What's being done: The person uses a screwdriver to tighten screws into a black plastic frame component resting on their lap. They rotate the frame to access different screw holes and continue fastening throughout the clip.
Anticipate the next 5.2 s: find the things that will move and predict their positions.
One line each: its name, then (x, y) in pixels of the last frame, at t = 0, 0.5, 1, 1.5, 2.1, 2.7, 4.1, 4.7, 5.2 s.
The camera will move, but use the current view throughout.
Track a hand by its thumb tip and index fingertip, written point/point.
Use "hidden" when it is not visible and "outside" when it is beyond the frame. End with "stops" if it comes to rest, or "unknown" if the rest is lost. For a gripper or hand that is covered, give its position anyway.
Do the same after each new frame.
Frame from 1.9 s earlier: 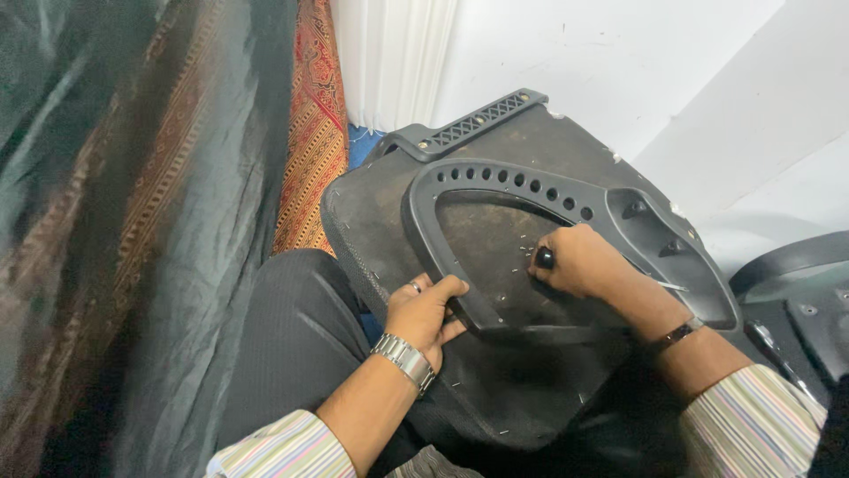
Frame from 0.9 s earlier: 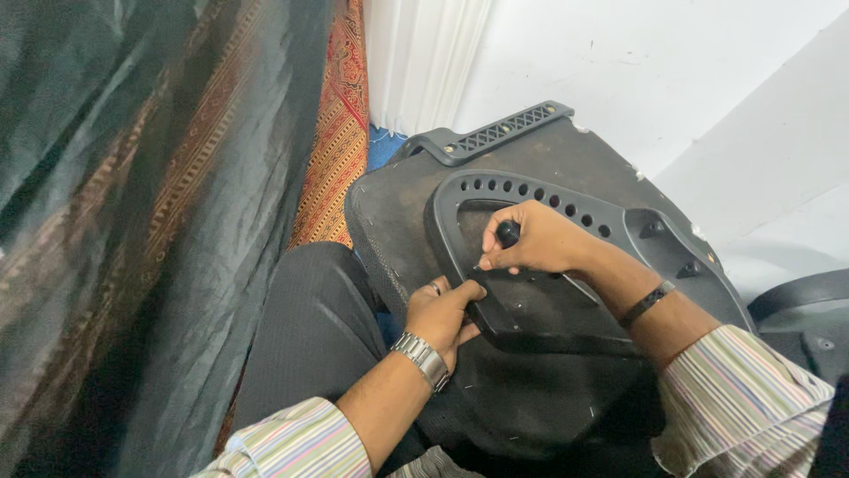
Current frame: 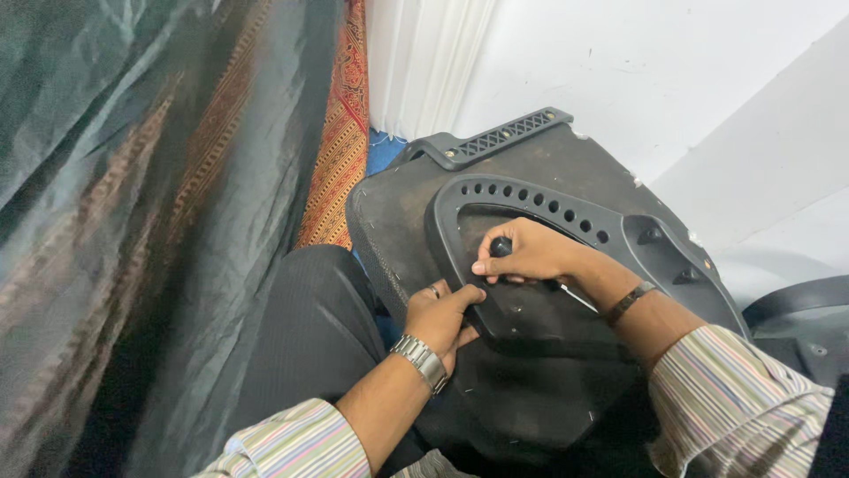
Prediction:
black-handled screwdriver: (547, 279) (602, 239) (584, 266) (568, 262) (564, 262) (549, 257) (553, 258) (550, 261) (543, 260)
left hand: (481, 291)/(458, 300) (478, 293)/(470, 292) (472, 293)/(473, 287) (472, 294)/(472, 286) (471, 294)/(471, 287) (472, 294)/(468, 289) (467, 298)/(464, 284) stops
right hand: (479, 270)/(486, 269) (588, 238)/(591, 214) (600, 275)/(604, 255) (586, 275)/(592, 254) (587, 279)/(587, 255) (573, 271)/(575, 251) (565, 283)/(547, 235) (553, 257)/(560, 232) (569, 261)/(581, 254)

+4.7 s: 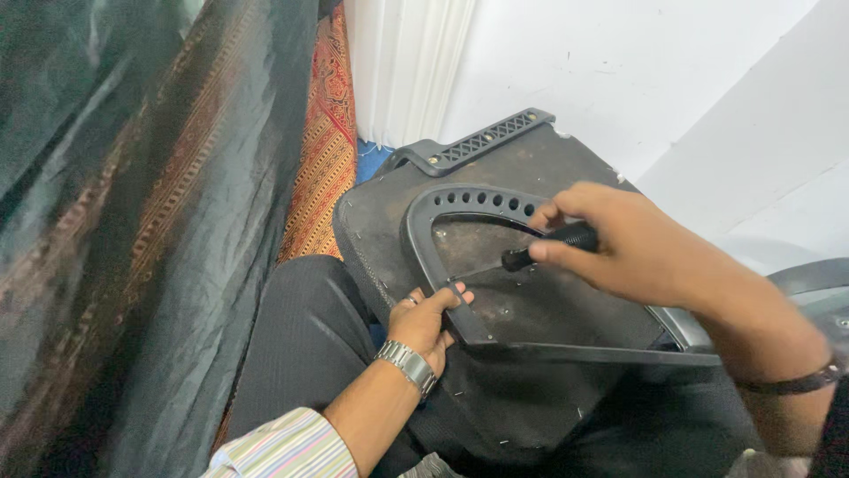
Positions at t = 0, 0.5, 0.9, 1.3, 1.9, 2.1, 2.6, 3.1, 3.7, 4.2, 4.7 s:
black plastic armrest frame: (523, 203) (524, 204) (523, 204) (523, 202) (525, 204) (525, 204) (530, 208) (538, 210) (572, 232) (576, 229) (568, 229)
black-handled screwdriver: (524, 256) (521, 256) (524, 254) (522, 252) (521, 255) (514, 255) (525, 264) (571, 254) (532, 298) (558, 248) (528, 262)
left hand: (455, 297)/(449, 283) (454, 297)/(447, 281) (455, 297)/(448, 283) (455, 298)/(442, 282) (455, 298)/(448, 282) (452, 299)/(437, 283) (455, 297)/(446, 282) (452, 280)/(456, 282) (459, 274)/(460, 281) (444, 260)/(449, 257) (448, 261)/(454, 257)
right hand: (526, 252)/(532, 228) (546, 256)/(557, 248) (553, 234)/(561, 234) (562, 241)/(569, 230) (537, 270)/(530, 236) (537, 248)/(553, 243) (548, 277)/(542, 247) (603, 299)/(585, 282) (513, 331)/(531, 332) (551, 278)/(544, 266) (519, 280)/(537, 261)

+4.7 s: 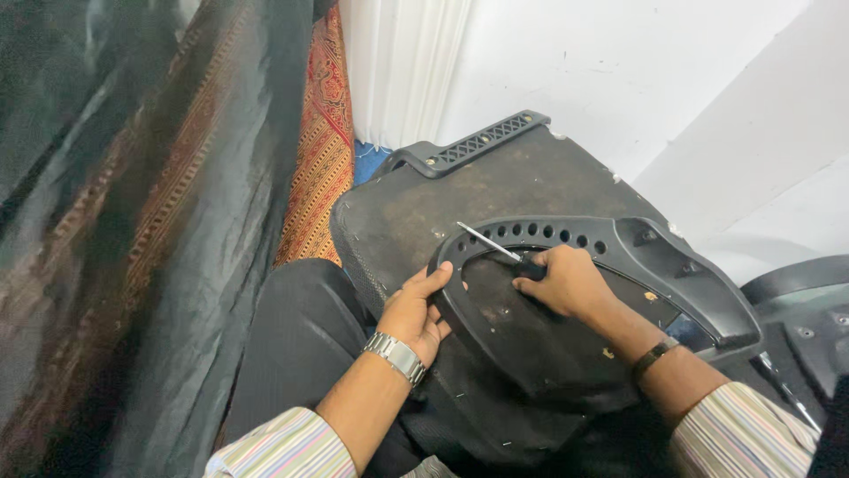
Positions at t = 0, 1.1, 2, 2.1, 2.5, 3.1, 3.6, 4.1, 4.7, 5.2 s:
black plastic armrest frame: (565, 232) (556, 235) (551, 235) (553, 234) (558, 231) (559, 232) (522, 226) (505, 228) (510, 227) (514, 225)
black-handled screwdriver: (525, 264) (485, 254) (484, 252) (498, 249) (551, 269) (542, 278) (528, 241) (519, 243) stops
left hand: (445, 265)/(451, 261) (438, 271)/(438, 265) (441, 277)/(437, 263) (443, 278)/(441, 265) (446, 285)/(434, 266) (447, 284)/(434, 266) (442, 285)/(435, 263) (436, 286)/(430, 265) (441, 287)/(430, 265) (444, 282)/(434, 263)
right hand: (517, 282)/(535, 263) (470, 268)/(474, 278) (471, 267)/(469, 277) (491, 279)/(479, 270) (580, 297)/(574, 269) (580, 301)/(563, 268) (558, 245)/(546, 195) (535, 221)/(550, 204) (550, 227)/(561, 224) (539, 236)/(545, 227)

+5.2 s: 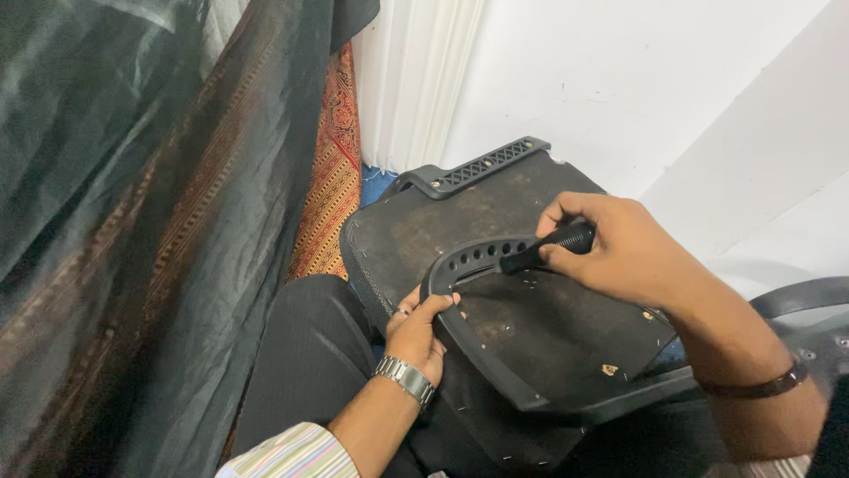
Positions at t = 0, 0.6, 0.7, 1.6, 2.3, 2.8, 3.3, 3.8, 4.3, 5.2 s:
black plastic armrest frame: (515, 246) (509, 247) (506, 247) (508, 249) (493, 248) (504, 247) (501, 257) (517, 234) (528, 228) (514, 232)
black-handled screwdriver: (520, 262) (514, 266) (513, 260) (511, 284) (501, 274) (512, 264) (525, 271) (519, 269) (514, 282) (504, 271)
small metal screw: (455, 285) (446, 286) (447, 287) hidden hidden hidden hidden hidden (450, 296) (448, 303)
left hand: (448, 300)/(438, 281) (440, 302)/(430, 284) (441, 301)/(432, 283) (445, 290)/(440, 286) (429, 280)/(428, 275) (429, 279)/(429, 276) (460, 302)/(457, 292) (467, 301)/(456, 292) (423, 278)/(448, 290) (420, 287)/(447, 296)
right hand: (537, 255)/(543, 247) (524, 276)/(525, 247) (544, 258)/(550, 247) (528, 297)/(526, 260) (512, 289)/(505, 242) (529, 268)/(536, 245) (542, 282)/(536, 254) (543, 281)/(529, 241) (530, 274)/(548, 266) (519, 267)/(519, 247)

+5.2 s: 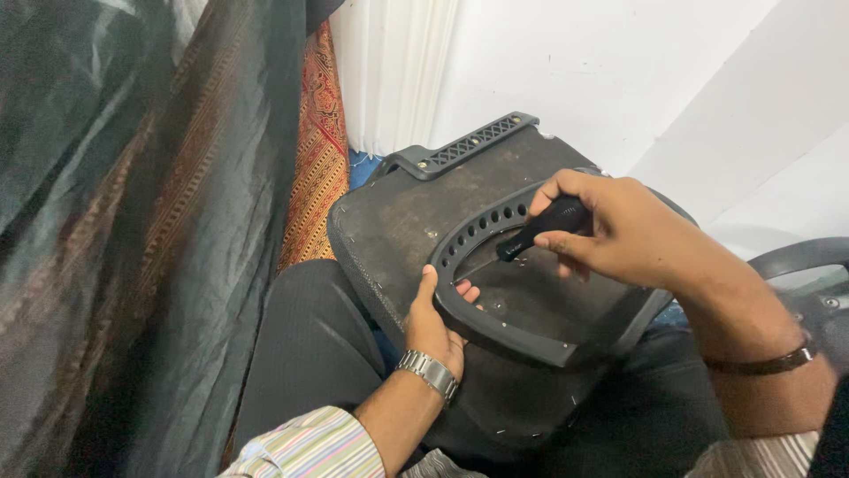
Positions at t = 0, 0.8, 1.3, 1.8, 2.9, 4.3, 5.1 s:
black plastic armrest frame: (517, 208) (534, 200) (553, 207) (542, 208) (524, 195) (511, 198) (509, 196)
black-handled screwdriver: (516, 246) (684, 199) (653, 371) (666, 350) (552, 256) (570, 317) (571, 313)
left hand: (425, 269)/(452, 277) (439, 257)/(453, 277) (470, 271)/(477, 284) (488, 246)/(499, 272) (499, 262)/(506, 268) (488, 265)/(495, 270) (486, 264)/(491, 267)
right hand: (532, 241)/(530, 221) (661, 172)/(663, 153) (507, 362)/(502, 303) (574, 387)/(533, 329) (534, 265)/(545, 260) (513, 260)/(508, 264) (519, 255)/(510, 250)

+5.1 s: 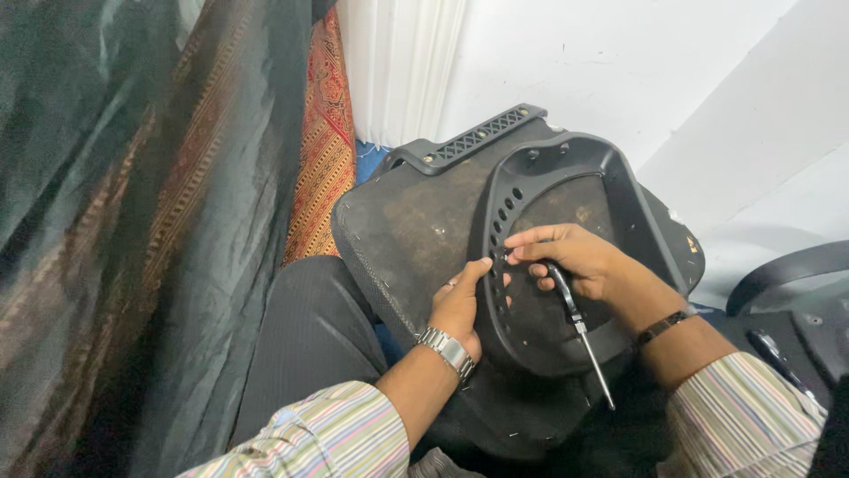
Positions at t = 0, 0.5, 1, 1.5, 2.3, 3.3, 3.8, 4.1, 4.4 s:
black-handled screwdriver: (573, 312) (560, 248) (531, 265) (562, 309) (553, 317) (566, 270) (573, 236) (568, 206) (557, 196)
small metal screw: (507, 256) (501, 255) (496, 254) (490, 252) stops
left hand: (487, 261)/(493, 265) (480, 258)/(486, 268) (469, 256)/(476, 262) stops
right hand: (521, 252)/(512, 247) (543, 263)/(537, 260) (505, 272)/(508, 269) (494, 248)/(498, 260) (492, 247)/(500, 262) (560, 230)/(550, 196) (568, 243)/(591, 168) (575, 193)/(635, 126) (566, 178)/(626, 108)

